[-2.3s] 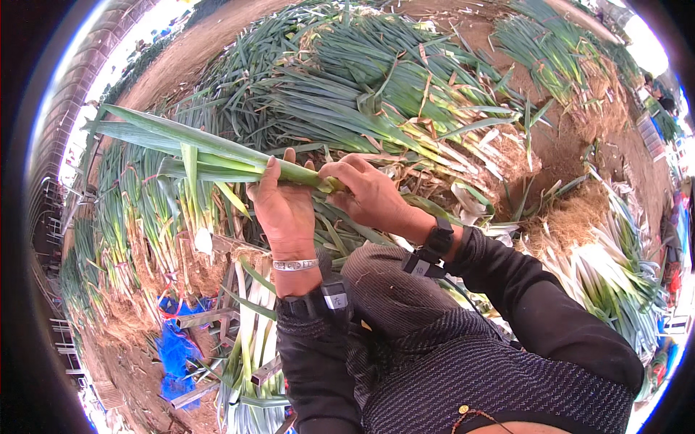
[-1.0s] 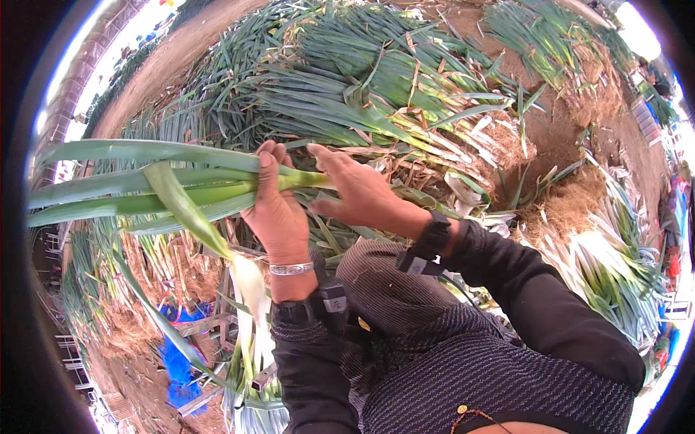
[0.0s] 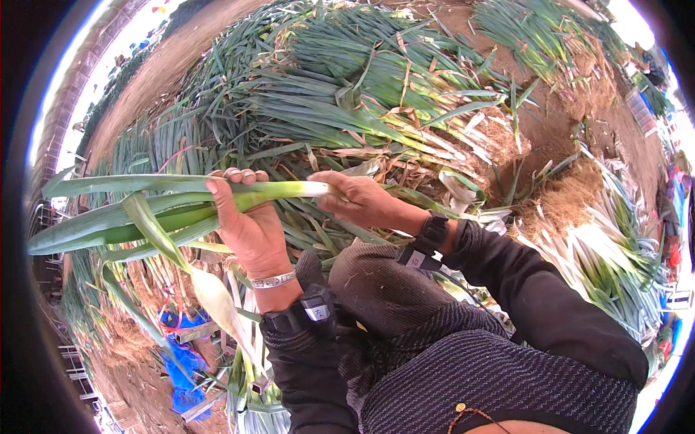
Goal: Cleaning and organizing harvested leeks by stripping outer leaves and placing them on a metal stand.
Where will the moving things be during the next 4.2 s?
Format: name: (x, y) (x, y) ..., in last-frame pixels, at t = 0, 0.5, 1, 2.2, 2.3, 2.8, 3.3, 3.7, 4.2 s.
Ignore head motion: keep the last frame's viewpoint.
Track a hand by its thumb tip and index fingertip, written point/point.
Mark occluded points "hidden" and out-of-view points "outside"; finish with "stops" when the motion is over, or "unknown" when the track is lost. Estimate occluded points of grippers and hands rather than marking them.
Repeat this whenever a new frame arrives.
leek: (277, 191) (253, 202) (248, 201) (234, 221) (233, 223) (239, 233) (244, 233) (237, 235) (243, 226)
left hand: (211, 184)/(222, 178) (177, 203)/(191, 193) (162, 212)/(174, 204) (194, 186)/(159, 206) (197, 187)/(163, 204) (205, 187)/(169, 201) (212, 188)/(175, 200) (204, 198)/(176, 208) (210, 184)/(179, 187)
right hand: (320, 208)/(316, 181) (368, 211)/(362, 226) (390, 232)/(385, 225) (404, 248)/(399, 232) (402, 249)/(399, 235) (393, 256)/(394, 245) (390, 252)/(391, 244) (421, 236)/(421, 230) (400, 251)/(396, 244)

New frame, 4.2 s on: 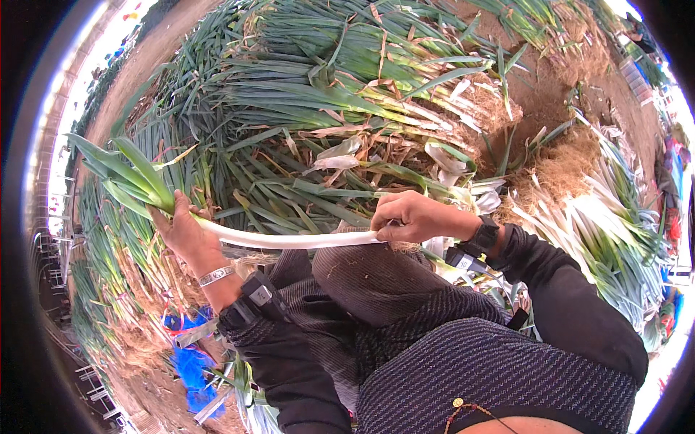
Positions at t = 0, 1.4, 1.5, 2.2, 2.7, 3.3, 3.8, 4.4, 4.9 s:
leek: (215, 229) (225, 220) (225, 224) (183, 402) (189, 269) (384, 102) (387, 110) (353, 144) (386, 152)
left hand: (180, 190)/(154, 198) (171, 196)/(171, 190) (170, 199)/(171, 194) (166, 433)/(175, 433) (121, 268)/(137, 261) (242, 264)/(228, 241) (271, 301)/(265, 293) (240, 165)/(235, 160) (181, 133)/(181, 133)
right hand: (382, 237)/(377, 229) (340, 252)/(316, 222) (339, 253)/(315, 222) (394, 178)/(398, 171) (268, 276)/(243, 236) (412, 151)/(401, 138) (412, 149)/(407, 140) (390, 174)/(380, 164) (422, 183)/(412, 175)

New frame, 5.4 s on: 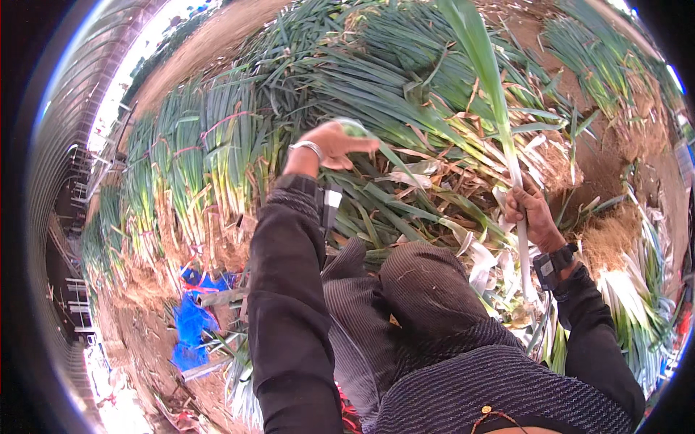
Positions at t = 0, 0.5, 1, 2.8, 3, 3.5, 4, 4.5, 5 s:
leek: (507, 141) (362, 193) (259, 278) hidden hidden hidden hidden hidden hidden
leek: hidden hidden hidden (430, 173) (421, 189) (404, 186) (365, 171) (360, 172) (359, 178)
left hand: (372, 144)/(357, 144) (320, 282)/(310, 264) (248, 284)/(246, 270) (382, 233)/(383, 202) (400, 204)/(404, 202) (382, 157)/(382, 153) (374, 150)/(373, 137) (365, 150)/(360, 138) (363, 152)/(344, 137)
right hand: (515, 187)/(505, 175) (407, 228)/(389, 212) (393, 230)/(372, 223) (472, 197)/(476, 191) (455, 222)/(452, 224) (442, 239)/(429, 224) (388, 203)/(383, 180) (385, 209)/(382, 188) (389, 217)/(382, 199)

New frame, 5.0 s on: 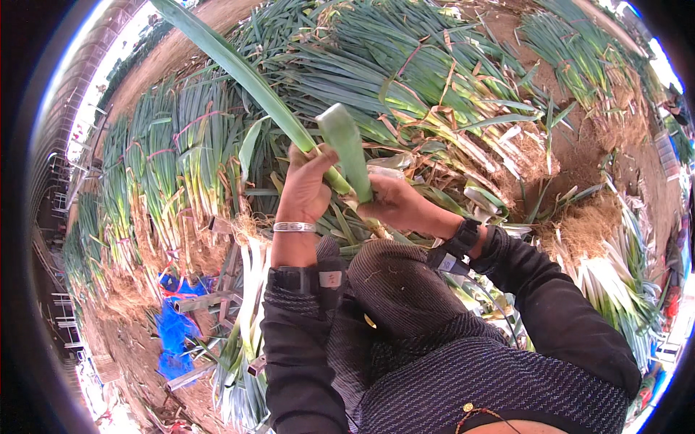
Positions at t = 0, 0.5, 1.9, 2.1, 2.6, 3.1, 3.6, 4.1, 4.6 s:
leek: (329, 174) (335, 163) (327, 160) (323, 167) (331, 165) (337, 166) (305, 154) (269, 175) (226, 192)
left hand: (332, 147)/(313, 133) (336, 141)/(316, 125) (323, 134)/(300, 119) (314, 137)/(289, 123) (325, 140)/(300, 123) (328, 140)/(313, 123) (260, 133)/(274, 124) (193, 165)/(226, 150) (150, 191)/(173, 184)
right hand: (360, 212)/(353, 193) (372, 203)/(361, 179) (339, 176)/(342, 165) (356, 207)/(359, 196) (356, 183)/(357, 176) (365, 176)/(362, 173) (393, 151)/(391, 151) (390, 190)/(386, 187) (482, 248)/(479, 245)

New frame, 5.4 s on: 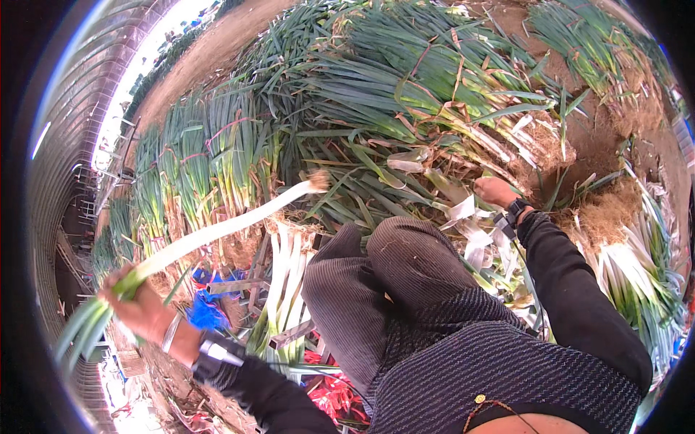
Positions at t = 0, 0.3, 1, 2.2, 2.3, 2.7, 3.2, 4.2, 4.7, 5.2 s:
leek: (157, 263) (209, 313) hidden hidden hidden hidden hidden hidden hidden hidden
leek: hidden hidden (435, 153) (459, 170) (450, 168) (392, 151) (360, 143) (358, 161) (389, 169) (372, 173)
left hand: (104, 289)/(110, 285) (152, 315)/(144, 309) (216, 276)/(222, 267) (419, 155)/(429, 150) (403, 147)/(412, 138) (378, 140)/(382, 137) (374, 149)/(367, 147) (339, 133)/(345, 133) (375, 134)/(378, 137) (354, 136)/(358, 138)
right hand: (475, 191)/(475, 189) (481, 199)/(481, 198) (490, 185)/(492, 169) (552, 296)/(530, 270) (538, 293)/(521, 267) (454, 233)/(444, 218) (376, 160)/(373, 150) (380, 185)/(381, 169) (416, 203)/(413, 188) (469, 109)/(462, 95)

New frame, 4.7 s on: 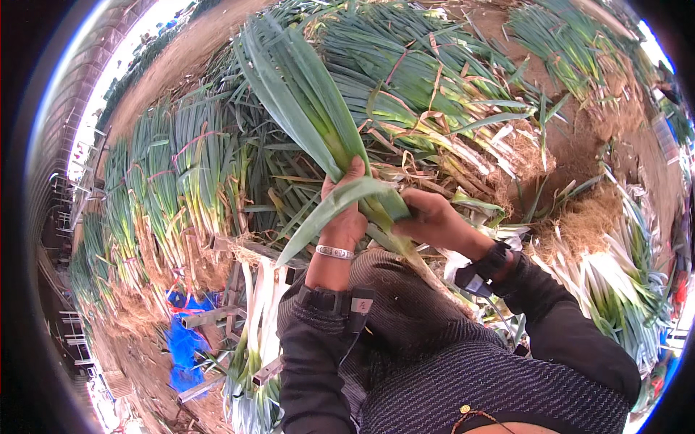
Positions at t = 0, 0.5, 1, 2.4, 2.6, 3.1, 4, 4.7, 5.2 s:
leek: (367, 195) (347, 198) (335, 203) (274, 201) (249, 208) (268, 185) (265, 188) (175, 282) hidden
left hand: (351, 155)/(354, 158) (327, 156)/(332, 157) (305, 155)/(304, 160) (234, 169)/(219, 175) (227, 174)/(209, 190) (239, 170)/(221, 174) (259, 172)/(219, 174) (147, 286)/(141, 283) (170, 364)/(163, 357)
right hand: (397, 233)/(393, 216) (461, 132)/(453, 114) (368, 237)/(364, 211) (440, 240)/(441, 236) (470, 228)/(470, 225) (352, 205)/(343, 174) (409, 140)/(401, 140) (442, 196)/(442, 194) (470, 203)/(473, 201)

